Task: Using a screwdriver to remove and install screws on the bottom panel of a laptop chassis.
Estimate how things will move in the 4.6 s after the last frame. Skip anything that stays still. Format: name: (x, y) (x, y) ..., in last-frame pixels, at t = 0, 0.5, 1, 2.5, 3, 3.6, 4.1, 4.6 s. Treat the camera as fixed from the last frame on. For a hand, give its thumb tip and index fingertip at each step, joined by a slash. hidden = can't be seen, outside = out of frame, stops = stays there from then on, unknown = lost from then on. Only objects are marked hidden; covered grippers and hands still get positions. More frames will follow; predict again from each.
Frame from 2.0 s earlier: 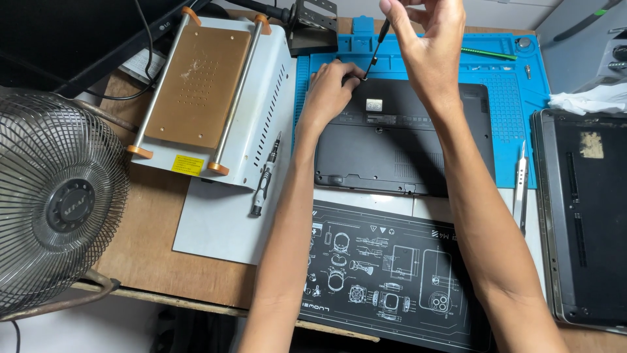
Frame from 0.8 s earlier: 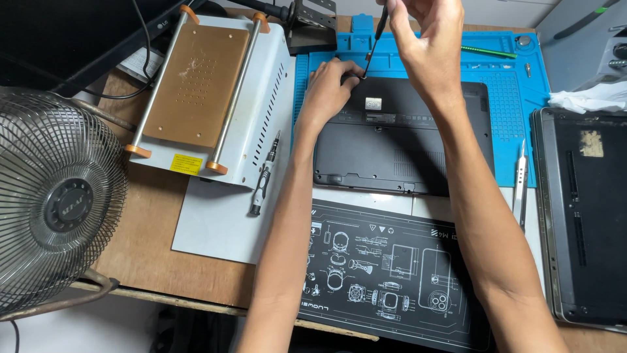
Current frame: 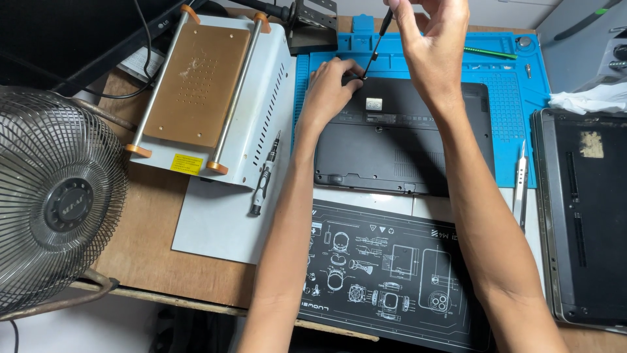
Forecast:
black precision screwdriver with blue cap: (384, 27) (387, 25) (396, 23) (518, 88) (523, 96) stops
left hand: (360, 81)/(363, 76) (362, 78)/(359, 78) (371, 74)/(369, 73) (376, 86)/(379, 77) stops
right hand: (392, 1)/outside outside outside (521, 63)/(574, 50) (546, 69)/(584, 62) (553, 71)/(586, 62) (537, 70)/(578, 68) (543, 73)/(576, 65)

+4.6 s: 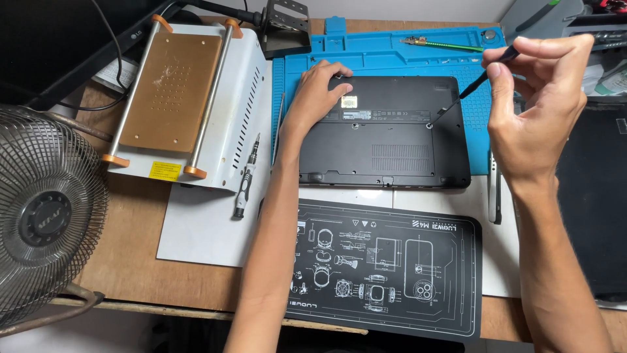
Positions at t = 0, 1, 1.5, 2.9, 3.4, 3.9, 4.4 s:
black precision screwdriver with blue cap: (474, 85) (475, 92) (476, 92) (538, 137) (520, 138) (490, 148) (491, 147)
left hand: (349, 86)/(352, 78) (349, 86)/(351, 79) (351, 87)/(352, 80) (434, 133)/(440, 120) (440, 141)/(449, 126) (474, 157)/(495, 150) (479, 162)/(486, 167)
right hand: (494, 61)/(520, 52) (484, 68)/(528, 59) (488, 71)/(534, 62) (545, 124)/(549, 117) (528, 138)/(529, 125) (493, 153)/(511, 138) (488, 159)/(501, 144)

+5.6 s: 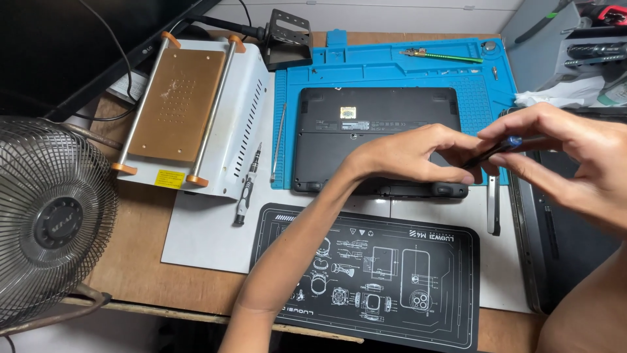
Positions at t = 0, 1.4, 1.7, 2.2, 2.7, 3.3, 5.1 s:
black precision screwdriver with blue cap: (480, 158) (473, 162) (473, 163) (475, 157) (511, 133) (529, 106) (493, 45)
left hand: (475, 181)/(492, 175) (470, 180)/(479, 175) (471, 188)/(479, 167) (451, 194)/(453, 163) (422, 175)/(429, 160) (450, 152)/(445, 153) (385, 133)/(379, 115)
right hand: (495, 162)/(483, 135) (490, 164)/(477, 140) (485, 165)/(476, 146) (484, 159)/(469, 133) (525, 126)/(555, 71) (547, 86)/(602, 67) (537, 15)/(531, 27)

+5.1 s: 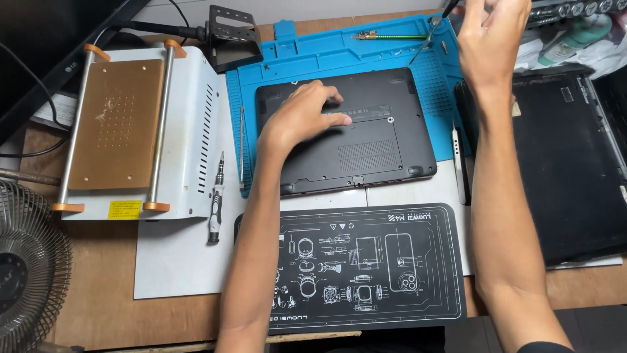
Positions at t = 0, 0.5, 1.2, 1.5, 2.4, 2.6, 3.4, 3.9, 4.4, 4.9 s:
black precision screwdriver with blue cap: (440, 20) (437, 17) (440, 12) (442, 10) (438, 10) (440, 11) (439, 9) (442, 15) (436, 13) (427, 10)
left hand: (349, 121)/(341, 103) (348, 121)/(338, 106) (350, 120)/(340, 109) (373, 135)/(371, 93) (319, 110)/(320, 90) (298, 125)/(301, 106) (278, 132)/(282, 113) (248, 128)/(259, 106) stops

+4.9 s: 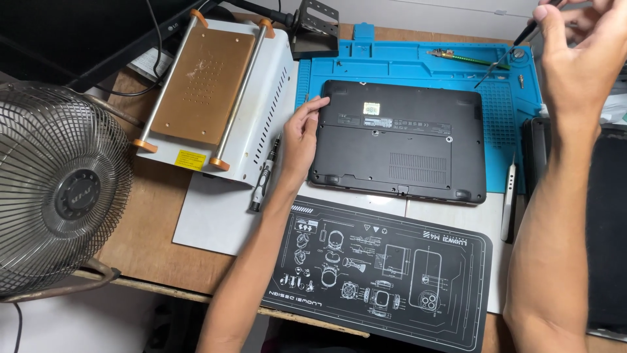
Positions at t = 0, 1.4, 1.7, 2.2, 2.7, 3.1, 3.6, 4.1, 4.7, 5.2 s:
black precision screwdriver with blue cap: (521, 38) (337, 143) (335, 145) (336, 146) (325, 153) (322, 160) (331, 152) (315, 156) (304, 151) (312, 138)
right hand: (542, 3)/outside (343, 146)/(358, 124) (342, 143)/(355, 120) (342, 145)/(356, 124) (331, 154)/(341, 134) (327, 160)/(333, 142) (329, 155)/(345, 139) (315, 157)/(330, 143) (294, 154)/(300, 139) (306, 143)/(307, 125)

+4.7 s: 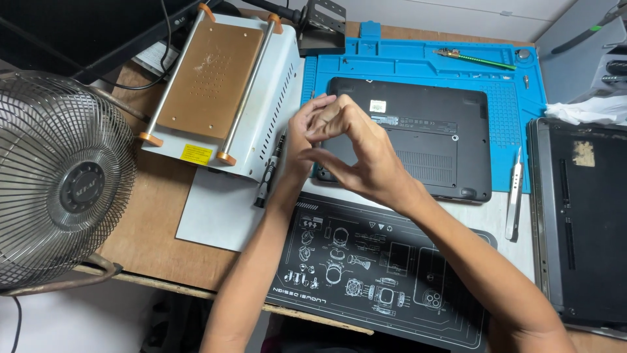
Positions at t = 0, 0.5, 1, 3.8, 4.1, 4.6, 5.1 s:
black precision screwdriver with blue cap: (315, 143) (324, 131) (324, 134) (475, 37) (476, 37) (473, 39) (476, 34)
right hand: (305, 147)/(313, 131) (318, 136)/(320, 117) (317, 134)/(314, 115) (501, 6)/(506, 18) (498, 5)/(504, 19) (480, 10)/(505, 7) (501, 11)/(502, 13)

